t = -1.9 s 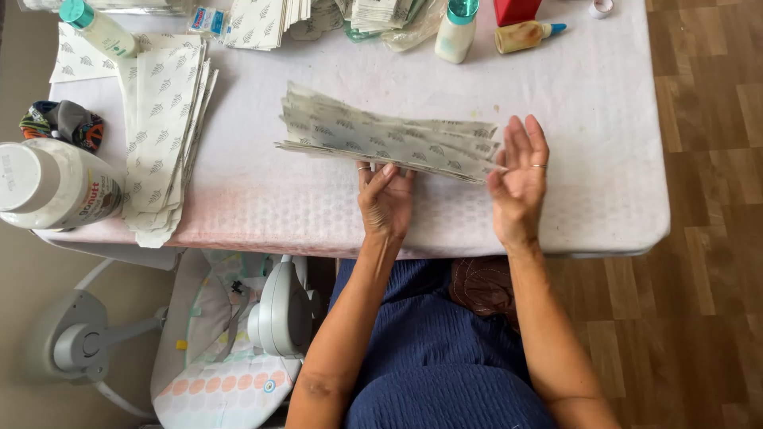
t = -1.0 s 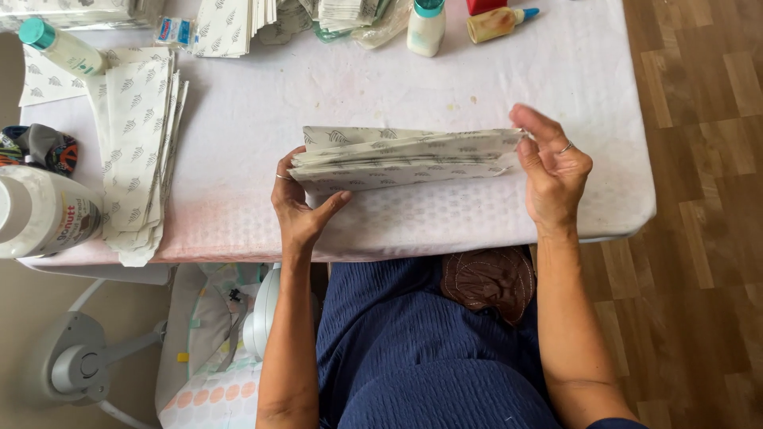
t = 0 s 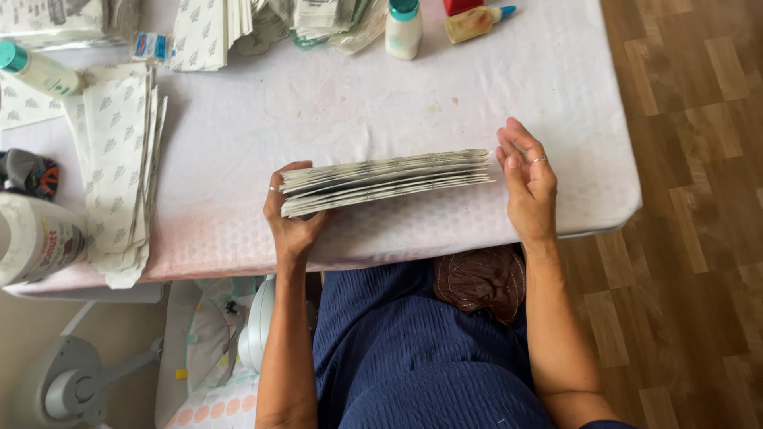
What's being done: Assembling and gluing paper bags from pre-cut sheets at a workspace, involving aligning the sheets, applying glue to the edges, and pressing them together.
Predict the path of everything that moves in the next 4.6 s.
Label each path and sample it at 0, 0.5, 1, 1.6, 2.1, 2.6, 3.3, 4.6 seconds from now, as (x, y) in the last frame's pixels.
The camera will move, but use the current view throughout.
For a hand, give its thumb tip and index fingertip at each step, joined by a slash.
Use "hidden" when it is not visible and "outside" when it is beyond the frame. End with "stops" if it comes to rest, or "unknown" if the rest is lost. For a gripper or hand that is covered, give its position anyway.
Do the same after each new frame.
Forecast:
stack of printed paper bags: (387, 180) (389, 182) (391, 179) (387, 175) (384, 176) (384, 175) (391, 180) (406, 391)
left hand: (338, 200)/(307, 167) (335, 201)/(307, 169) (337, 198)/(310, 169) (339, 196)/(313, 169) (335, 194)/(307, 169) (333, 191)/(306, 169) (352, 207)/(324, 179) (426, 382)/(421, 371)
right hand: (512, 158)/(509, 130) (493, 147)/(493, 144) (496, 139)/(496, 139) (483, 142)/(481, 134) (490, 166)/(490, 162) (500, 156)/(492, 142) (463, 192)/(485, 132) (441, 379)/(445, 351)

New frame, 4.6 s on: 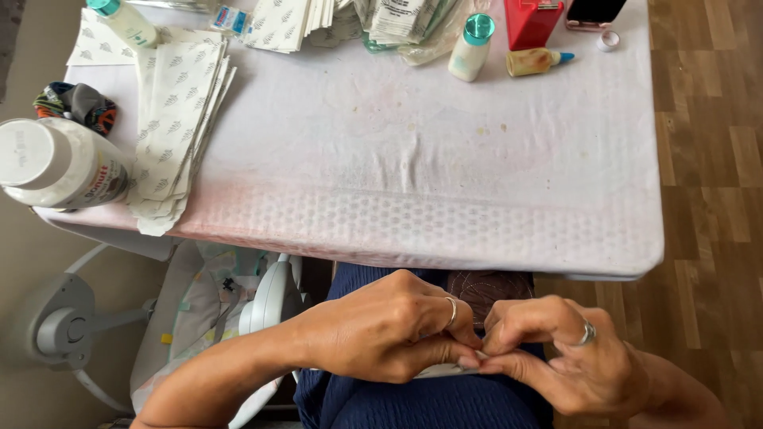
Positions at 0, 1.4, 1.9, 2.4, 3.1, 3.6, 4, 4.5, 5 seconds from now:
stack of printed paper bags: (453, 371) (464, 12) outside outside outside outside outside outside (393, 5)
leaf-print tapered paper bag: (176, 97) (176, 97) (176, 97) (176, 97) (176, 97) (176, 97) (176, 97) (188, 104) (338, 116)
left hand: (477, 364)/(468, 356) (212, 135)/(196, 114) (176, 139)/(152, 127) (182, 124)/(151, 114) (192, 129)/(159, 109) (194, 130)/(162, 110) (188, 126)/(165, 108) (212, 143)/(180, 113) (329, 161)/(311, 136)
right hand: (486, 367)/(500, 339) (495, 65)/(501, 24) outside outside outside outside outside outside (338, 186)/(323, 161)

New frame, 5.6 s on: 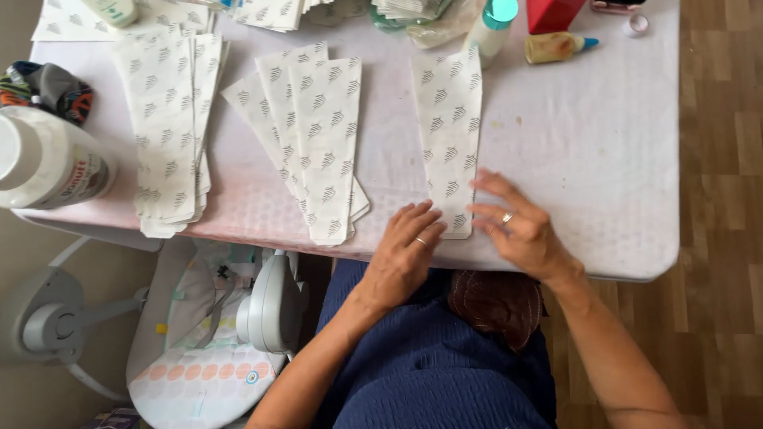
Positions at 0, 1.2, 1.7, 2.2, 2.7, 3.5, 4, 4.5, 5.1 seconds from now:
leaf-print tapered paper bag: (449, 137) (466, 156) (467, 160) (601, 162) (604, 163) (604, 163) (618, 161) (690, 175) (682, 177)
leaf-print tapered paper bag: (327, 145) (327, 145) (327, 145) (476, 157) (503, 153) (505, 156) (524, 163) (597, 168) (601, 172)
left hand: (438, 237)/(442, 221) (452, 247)/(458, 239) (416, 235)/(419, 226) (452, 243)/(487, 202) (496, 263)/(505, 241) (495, 255)/(494, 245) (523, 260)/(544, 230) (591, 263)/(616, 235) (563, 242)/(579, 215)
right hand: (467, 222)/(464, 206) (472, 243)/(474, 238) (463, 246)/(462, 224) (585, 242)/(584, 222) (509, 263)/(511, 248) (516, 253)/(524, 251) (590, 246)/(600, 228) (664, 261)/(669, 243) (675, 263)/(680, 245)

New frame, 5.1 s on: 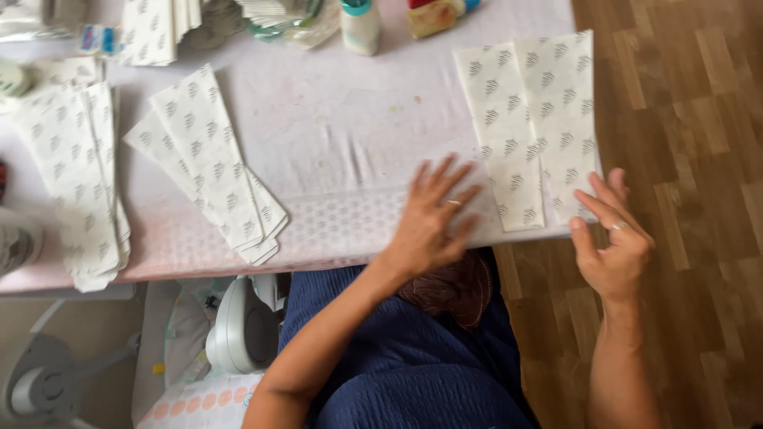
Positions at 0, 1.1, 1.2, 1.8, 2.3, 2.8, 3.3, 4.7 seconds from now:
leaf-print tapered paper bag: (563, 125) (544, 130) (544, 130) (544, 130) (561, 124) (569, 119) (560, 127) (560, 128)
leaf-print tapered paper bag: (502, 133) (502, 133) (502, 133) (502, 133) (507, 134) (522, 134) stops
leaf-print tapered paper bag: (212, 155) (381, 144) (385, 146) (382, 143) (450, 137) (473, 131) (473, 139) (473, 139)
leaf-print tapered paper bag: (169, 157) (169, 157) (169, 157) (169, 157) (169, 157) (169, 157) (198, 169) (371, 149)
left hand: (468, 214)/(476, 184) (394, 252)/(389, 240) (393, 249)/(389, 243) (385, 240)/(390, 225) (456, 233)/(466, 207) (471, 232)/(485, 205) (289, 209)/(288, 180) (384, 243)/(384, 238)
right hand: (579, 213)/(579, 194) (398, 249)/(397, 236) (400, 249)/(401, 240) (409, 237)/(408, 234) (514, 223)/(522, 201) (518, 224)/(531, 205) (557, 218)/(568, 203) (396, 240)/(400, 237)

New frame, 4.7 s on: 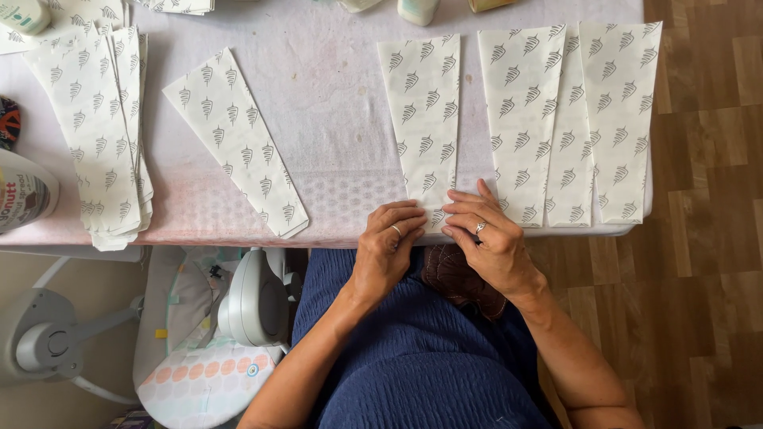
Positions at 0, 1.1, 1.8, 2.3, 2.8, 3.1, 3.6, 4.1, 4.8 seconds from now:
leaf-print tapered paper bag: (424, 126) (470, 127) (476, 128) stops
leaf-print tapered paper bag: (238, 141) (238, 141) (420, 122) (418, 122) (418, 122) (414, 132) stops
leaf-print tapered paper bag: (92, 131) (92, 131) (92, 131) (92, 131) (92, 131) (92, 131) (143, 130) (349, 124) (365, 135)
left hand: (426, 227)/(426, 221) (361, 203)/(367, 179) (446, 197)/(441, 171) (426, 236)/(422, 222) (422, 223)/(420, 219) (359, 209)/(370, 205) (160, 175)/(143, 143) (354, 174)/(337, 141) (369, 244)/(363, 234)
right hand: (441, 225)/(445, 222) (491, 225)/(492, 208) (475, 222)/(477, 204) (432, 234)/(432, 218) (435, 223)/(439, 221) (436, 225)/(436, 218) (431, 230)/(424, 220) (431, 230)/(424, 218) (379, 248)/(380, 232)

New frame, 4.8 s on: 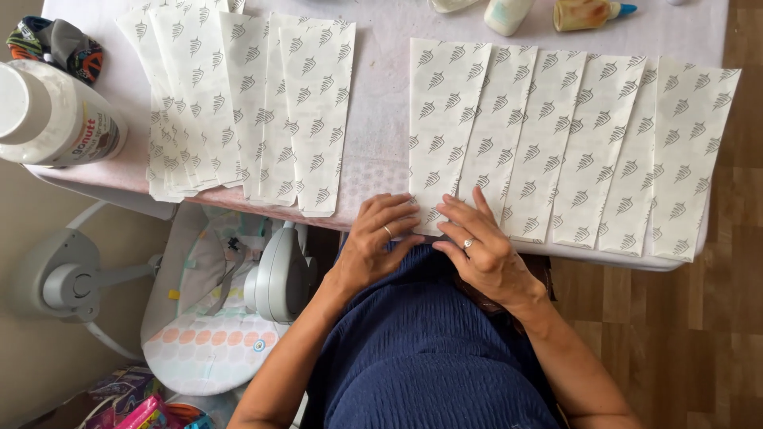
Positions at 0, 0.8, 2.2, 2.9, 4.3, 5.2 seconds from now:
leaf-print tapered paper bag: (317, 113) (317, 113) (408, 121) stops
leaf-print tapered paper bag: (277, 119) (277, 119) (277, 119) (277, 119) (300, 107) (288, 122)
left hand: (425, 235)/(423, 224) (429, 217)/(427, 216) (400, 197)/(411, 178) (389, 214)/(393, 204) (354, 182)/(343, 159) (338, 220)/(336, 211)
right hand: (435, 241)/(440, 225) (442, 223)/(447, 223) (454, 234)/(455, 212) (408, 231)/(413, 215) (401, 215)/(399, 210) (350, 220)/(355, 210)

